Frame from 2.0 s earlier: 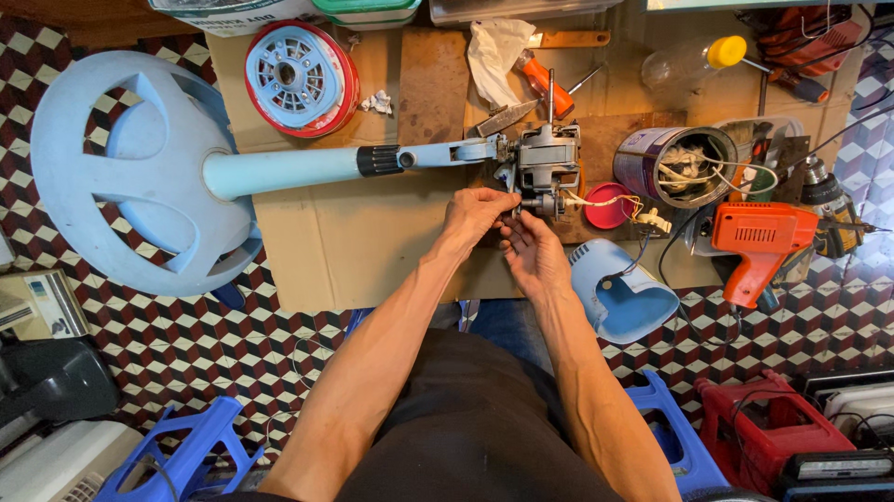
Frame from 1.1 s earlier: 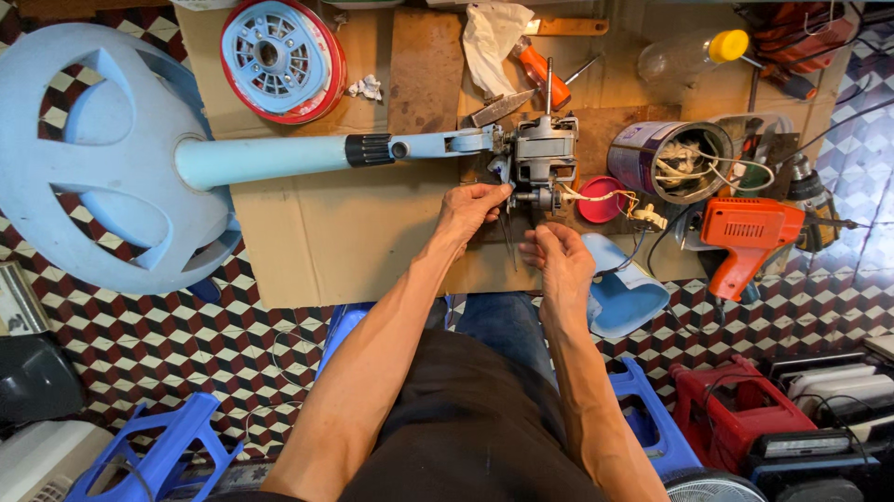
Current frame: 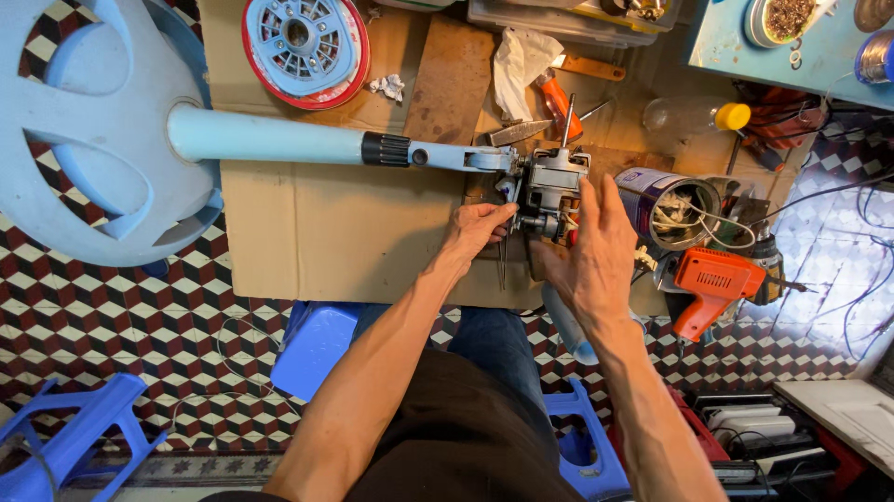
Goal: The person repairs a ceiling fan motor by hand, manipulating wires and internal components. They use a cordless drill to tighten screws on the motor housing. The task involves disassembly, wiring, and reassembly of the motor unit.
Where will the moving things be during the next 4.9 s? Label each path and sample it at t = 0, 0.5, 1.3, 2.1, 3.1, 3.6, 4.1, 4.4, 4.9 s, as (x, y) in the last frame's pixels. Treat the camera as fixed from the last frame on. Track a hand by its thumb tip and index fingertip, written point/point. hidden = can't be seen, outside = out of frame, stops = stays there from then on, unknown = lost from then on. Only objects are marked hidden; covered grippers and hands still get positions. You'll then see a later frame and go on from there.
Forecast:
grey metal fan motor: (555, 185) (544, 187) (549, 201) (560, 224) (560, 220) (571, 212) (568, 210) (569, 209) (563, 219)
light blue fan stand with round base: (194, 132) (194, 132) (225, 148) (212, 133) (204, 135) (215, 134) (229, 156) (255, 156) (219, 156)
left hand: (513, 207)/(511, 220) (513, 203)/(514, 218) (518, 209)/(518, 223) (515, 233)/(511, 246) (523, 224)/(522, 209) (531, 216)/(528, 202) (528, 215)/(522, 201) (535, 223)/(531, 210) (537, 276)/(531, 263)
right hand: (542, 249)/(585, 187) (536, 235)/(560, 153) (549, 252)/(562, 154) (556, 263)/(557, 213) (553, 220)/(557, 188) (558, 255)/(576, 166) (557, 250)/(577, 175) (559, 242)/(579, 169) (556, 251)/(576, 178)

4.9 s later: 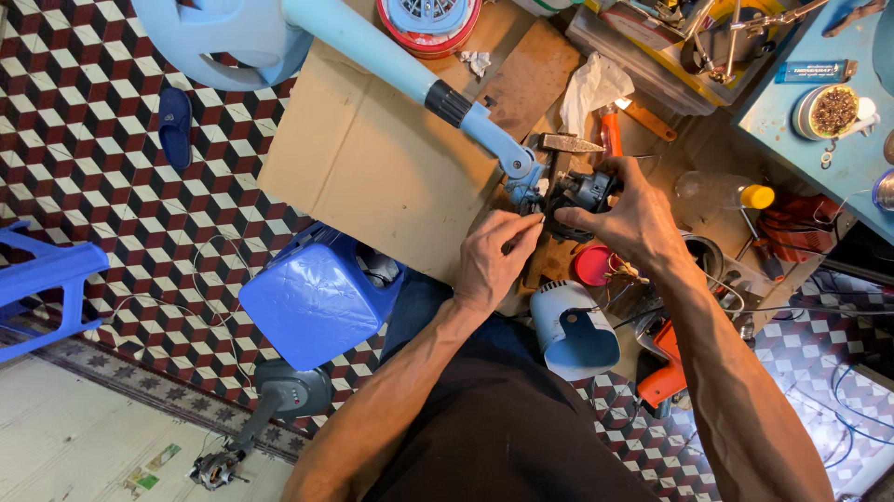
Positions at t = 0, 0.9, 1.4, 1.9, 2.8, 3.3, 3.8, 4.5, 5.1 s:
grey metal fan motor: (583, 195) (579, 189) (580, 179) (576, 182) (574, 193) (570, 203) (569, 201) (566, 199) (563, 197)
light blue fan stand with round base: (307, 11) outside outside outside outside outside outside outside outside
left hand: (539, 228)/(538, 214) (520, 112)/(508, 146) (503, 132)/(503, 143) (504, 137)/(505, 146) (494, 242)/(495, 239) (526, 221)/(514, 218) (539, 185)/(541, 175) (538, 185)/(539, 177) (524, 179)/(536, 171)
right hand: (564, 218)/(608, 167) (557, 215)/(607, 161) (554, 198)/(607, 151) (550, 203)/(602, 163) (549, 211)/(598, 176) (546, 220)/(596, 180) stops

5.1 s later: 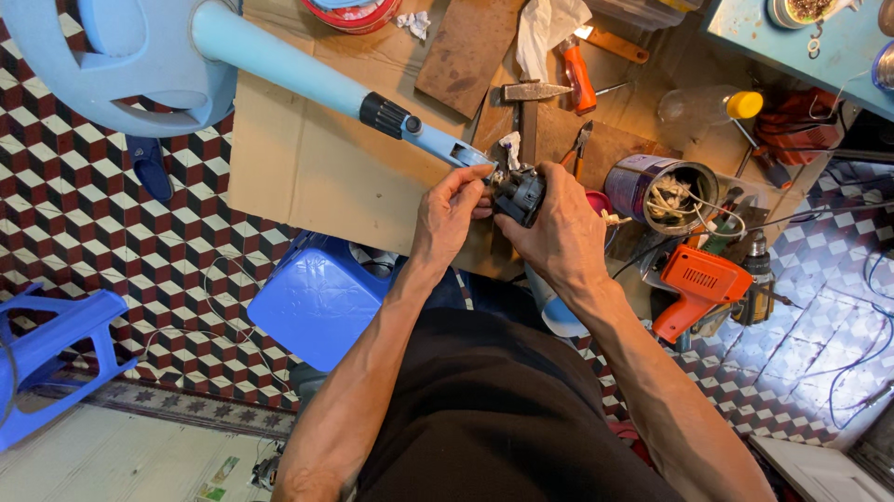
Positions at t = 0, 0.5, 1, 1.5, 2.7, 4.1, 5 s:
grey metal fan motor: (521, 195) (521, 198) (522, 196) (519, 196) (512, 207) (513, 201) (506, 216)
left hand: (479, 183)/(491, 170) (493, 194)/(492, 175) (491, 190)/(489, 177) (490, 190)/(492, 177) (487, 204)/(486, 192) (479, 204)/(479, 194) (473, 211)/(471, 202)
right hand: (502, 225)/(544, 171) (501, 227)/(543, 173) (501, 224)/(545, 172) (503, 226)/(543, 171) (494, 239)/(535, 179) (496, 242)/(543, 167) (490, 247)/(527, 188)

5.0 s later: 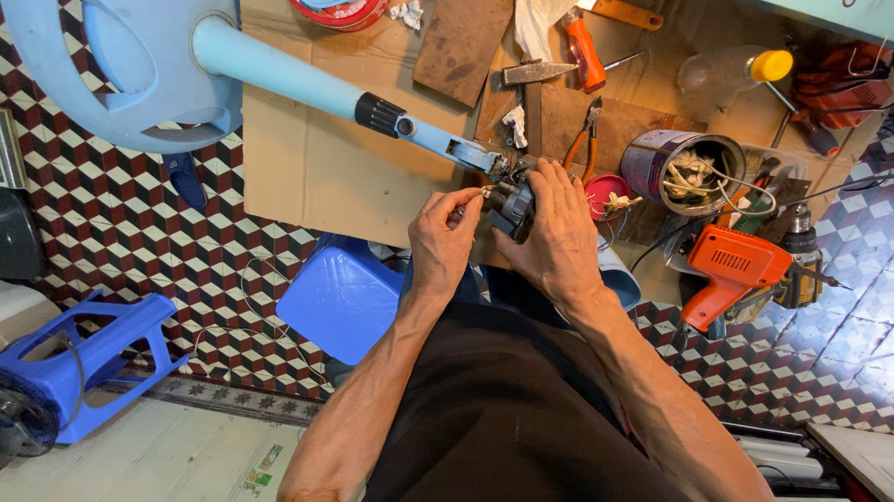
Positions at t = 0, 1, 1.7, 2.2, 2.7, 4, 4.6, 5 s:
grey metal fan motor: (514, 202) (519, 207) (528, 197) (517, 195) (516, 192) (519, 179) (526, 166) (525, 172)
light blue fan stand with round base: (218, 47) (228, 52) (204, 44) (184, 28) (191, 32) (190, 1) outside outside
left hand: (479, 199)/(477, 191) (480, 199)/(477, 194) (476, 197)/(473, 192) (472, 195)/(470, 190) (471, 191)/(469, 187) (493, 118)/(502, 114) (494, 138)/(509, 134) (499, 133)/(501, 130)
right hand: (501, 235)/(534, 171) (504, 241)/(536, 179) (576, 223)/(546, 241) (536, 174)/(522, 179) (537, 171)/(526, 175) (534, 159)/(521, 164) (540, 150)/(527, 160) (539, 151)/(529, 162)

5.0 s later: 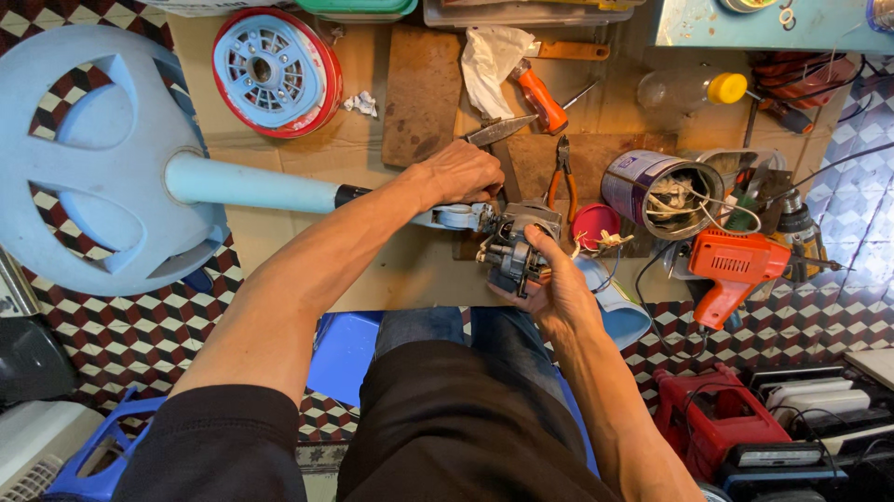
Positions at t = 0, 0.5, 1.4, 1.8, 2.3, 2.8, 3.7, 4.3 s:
light blue fan stand with round base: (191, 179) (182, 209) (181, 227) (183, 222) (175, 227) (180, 233) (186, 240) (180, 247)
left hand: (483, 194)/(484, 190) (471, 211)/(475, 196) (443, 242)/(462, 214) (448, 247)/(459, 230) (468, 263)/(465, 236) (476, 272)/(467, 241) (485, 270)/(473, 241) (487, 269)/(477, 237)
right hand: (531, 231)/(522, 231) (529, 239)/(517, 236) (532, 242)/(524, 235) (536, 239)/(524, 231) (534, 235)/(525, 229) (536, 234)/(527, 228) (542, 235)/(528, 230) (551, 230)/(535, 224)

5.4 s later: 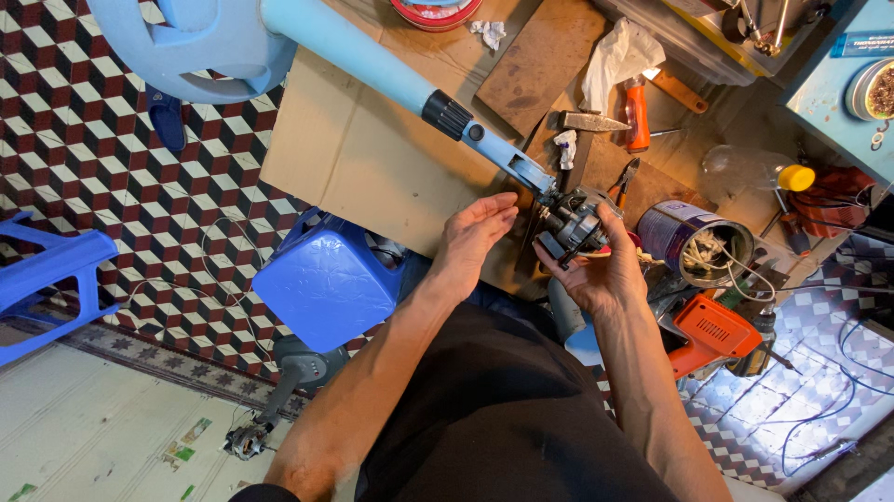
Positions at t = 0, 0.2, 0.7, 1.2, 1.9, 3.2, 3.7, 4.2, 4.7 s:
light blue fan stand with round base: (288, 13) (287, 12) (288, 13) (285, 18) (286, 24) (307, 37) stops
left hand: (505, 213)/(513, 197) (491, 211)/(499, 198) (503, 207)/(510, 198) (515, 203)/(524, 195) (535, 207)/(540, 202) (535, 210)/(542, 202) (536, 205)/(540, 202) (538, 202)/(538, 203) (534, 210)/(540, 203)

